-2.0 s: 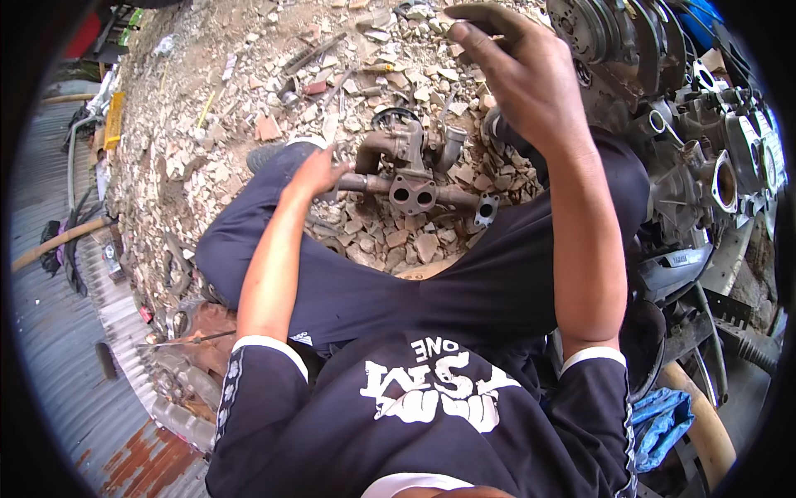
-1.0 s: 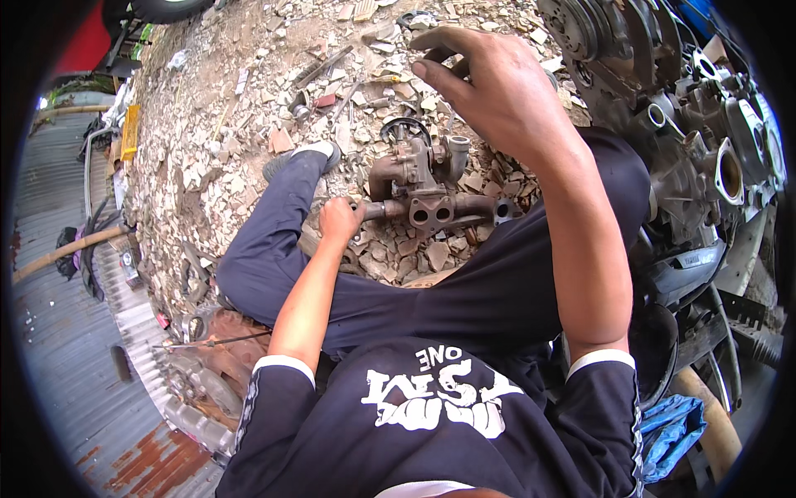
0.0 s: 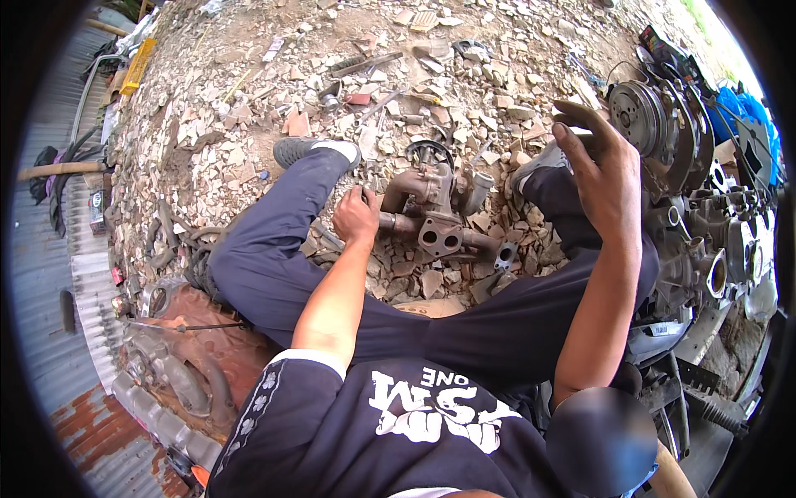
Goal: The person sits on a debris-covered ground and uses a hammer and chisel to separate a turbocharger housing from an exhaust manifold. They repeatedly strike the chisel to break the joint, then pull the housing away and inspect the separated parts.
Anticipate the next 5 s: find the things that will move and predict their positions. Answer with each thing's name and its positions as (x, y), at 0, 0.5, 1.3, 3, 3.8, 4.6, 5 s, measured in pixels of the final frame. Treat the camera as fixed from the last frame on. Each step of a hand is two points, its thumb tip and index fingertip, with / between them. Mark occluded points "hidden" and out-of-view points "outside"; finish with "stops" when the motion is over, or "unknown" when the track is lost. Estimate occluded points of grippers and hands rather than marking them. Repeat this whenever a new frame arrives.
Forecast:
metal wastegate actuator with rod and bracket: (330, 93) (330, 93) (330, 96) (628, 164) (569, 146) (507, 138) (476, 195)
left hand: (366, 189)/(357, 189) (358, 182)/(351, 181) (335, 108)/(317, 84) (521, 67)/(524, 65) (477, 97)/(480, 81) (447, 131)/(446, 126) (436, 189)/(437, 181)
right hand: (560, 129)/(563, 109) (542, 143)/(546, 118) (545, 176)/(551, 141) (635, 145)/(624, 143) (601, 147)/(581, 145) (528, 121)/(516, 126) (485, 184)/(492, 190)

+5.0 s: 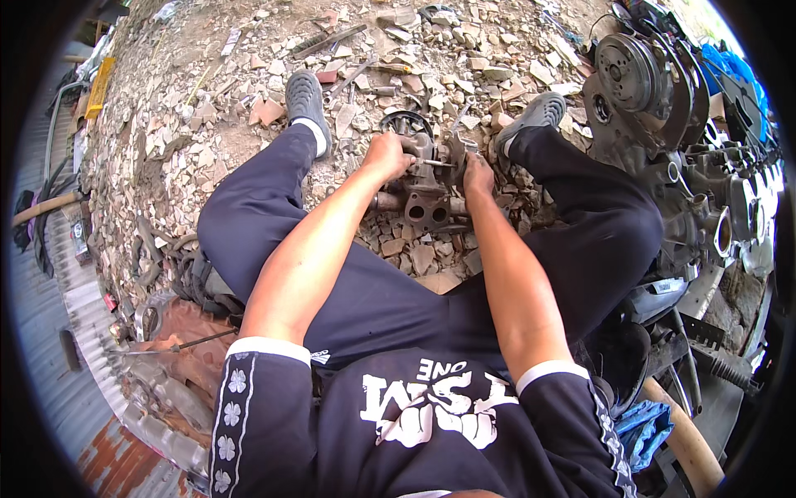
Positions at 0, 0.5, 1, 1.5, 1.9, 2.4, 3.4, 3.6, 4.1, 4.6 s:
metal wastegate actuator with rod and bracket: (458, 162) (457, 166) (457, 165) (454, 160) (455, 164) (460, 167) (707, 304) (700, 316) (585, 146) (472, 154)
left hand: (415, 160)/(414, 152) (412, 164)/(411, 155) (410, 165)/(407, 154) (408, 165)/(406, 156) (409, 166)/(408, 155) (417, 167)/(409, 159) (480, 79)/(477, 62) (501, 86)/(497, 69) (452, 83)/(440, 72) (425, 92)/(412, 84)
right hand: (465, 150)/(473, 155) (468, 160)/(469, 162) (465, 153)/(470, 156) (462, 142)/(468, 145) (465, 148)/(472, 152) (471, 154)/(474, 156) (709, 315)/(712, 297) (703, 330)/(706, 315) (601, 161)/(594, 146) (468, 144)/(483, 143)

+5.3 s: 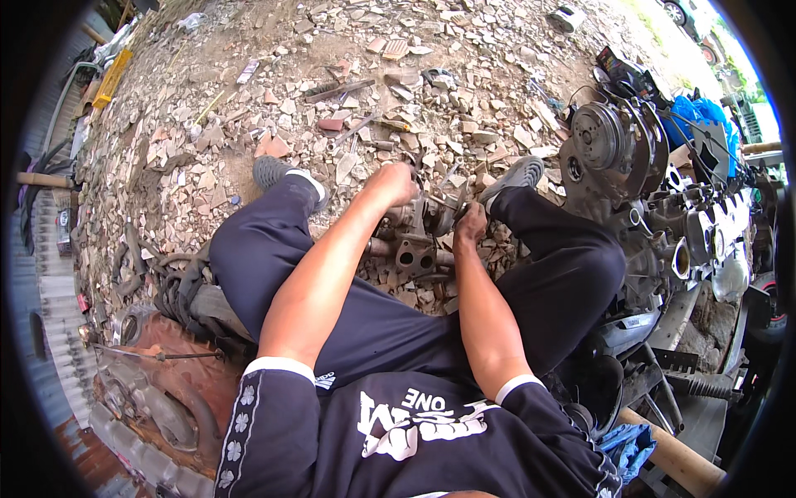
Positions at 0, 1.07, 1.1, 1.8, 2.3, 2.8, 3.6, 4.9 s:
metal wastegate actuator with rod and bracket: (460, 209) (450, 232) (452, 231) (454, 227) (456, 228) (457, 226) (454, 228) (447, 228)
left hand: (412, 190)/(407, 185) (414, 222)/(411, 216) (417, 221)/(413, 216) (412, 218)/(412, 204) (414, 219)/(409, 211) (415, 219)/(412, 208) (413, 219)/(412, 202) (403, 217)/(401, 206)
right hand: (475, 201)/(469, 203) (461, 215)/(460, 234) (464, 215)/(462, 233) (465, 212)/(463, 240) (466, 212)/(466, 239) (468, 211)/(467, 238) (465, 215)/(471, 225) (463, 217)/(464, 226)

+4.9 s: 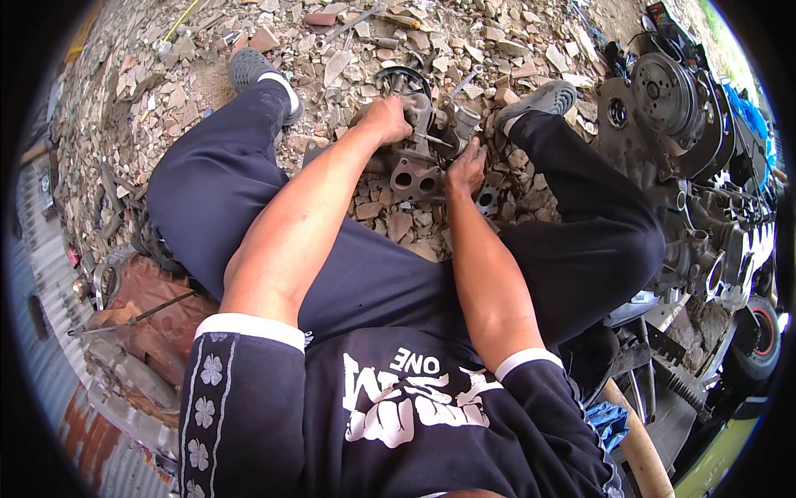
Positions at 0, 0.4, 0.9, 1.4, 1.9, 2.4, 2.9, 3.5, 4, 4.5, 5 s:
left hand: (405, 129)/(403, 116) (410, 137)/(408, 119) (412, 131)/(402, 131) (432, 140)/(413, 137) (421, 134)/(415, 137) (415, 140)/(411, 129) (408, 137)/(407, 126) (415, 133)/(407, 123) (416, 132)/(408, 123) (414, 131)/(398, 118) (420, 133)/(395, 117)
right hand: (477, 138)/(477, 147) (479, 137)/(479, 145) (477, 137)/(474, 144) (481, 139)/(477, 145) (479, 138)/(476, 142) (470, 141)/(476, 140) (478, 142)/(473, 139) (472, 129)/(472, 129) (475, 129)/(474, 133) stops

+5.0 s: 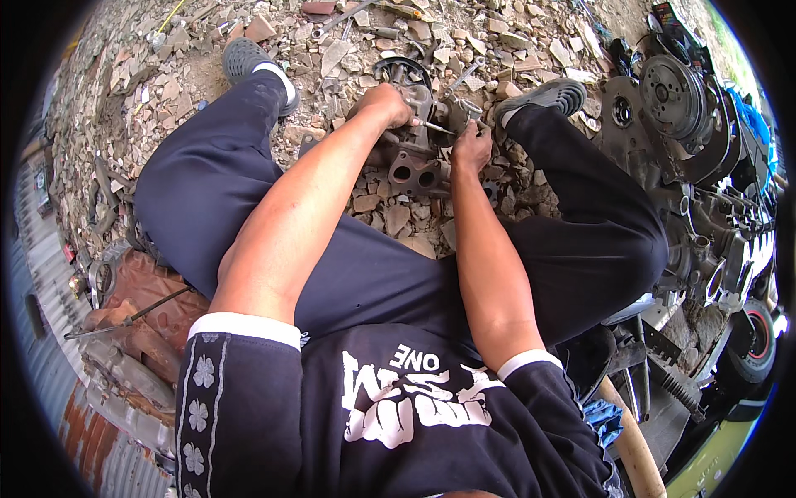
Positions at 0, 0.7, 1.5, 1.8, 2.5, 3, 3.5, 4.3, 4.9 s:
left hand: (417, 125)/(392, 109) (421, 113)/(421, 104) (418, 114)/(410, 105) (412, 116)/(403, 108) (416, 122)/(403, 111) (415, 123)/(406, 111) (413, 122)/(412, 109) (404, 124)/(407, 112) (418, 124)/(417, 117)
right hand: (470, 119)/(476, 126) (487, 101)/(481, 110) (471, 110)/(486, 125) (468, 109)/(481, 131) (471, 119)/(474, 144) (472, 119)/(474, 147) (471, 120)/(475, 139) (470, 105)/(479, 113) (453, 101)/(476, 110)

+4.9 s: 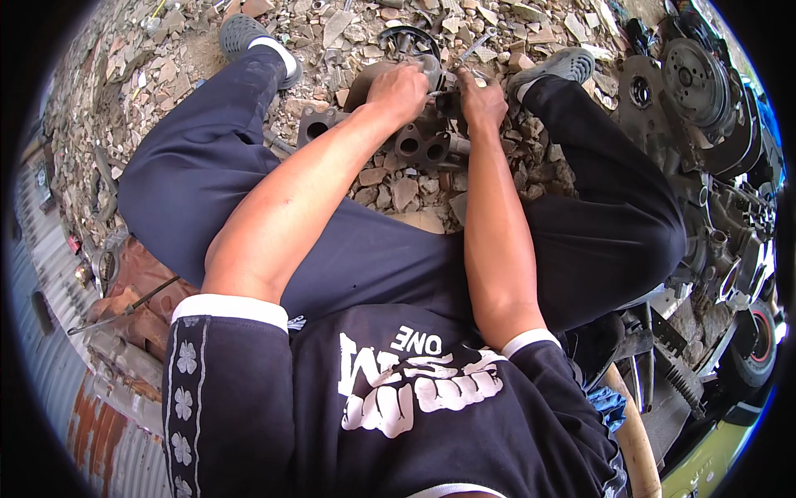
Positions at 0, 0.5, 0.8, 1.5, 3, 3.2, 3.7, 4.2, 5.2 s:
metal wastegate actuator with rod and bracket: (459, 92) (461, 95) (460, 94) (463, 106) (462, 110) (464, 111) (466, 110) (466, 108) (471, 101)
left hand: (424, 94)/(423, 87) (413, 92)/(424, 88) (419, 93)/(431, 93) (421, 91)/(427, 92) (423, 100)/(402, 85) (421, 96)/(405, 85) (425, 91)/(420, 79) (428, 94)/(418, 70) (381, 12)/outside
right hand: (461, 70)/(486, 81) (470, 75)/(476, 79) (472, 76)/(482, 82) (480, 91)/(478, 93) (485, 93)/(492, 97) (485, 95)/(491, 99) (485, 99)/(492, 101) (485, 94)/(499, 99) (455, 70)/(462, 54)

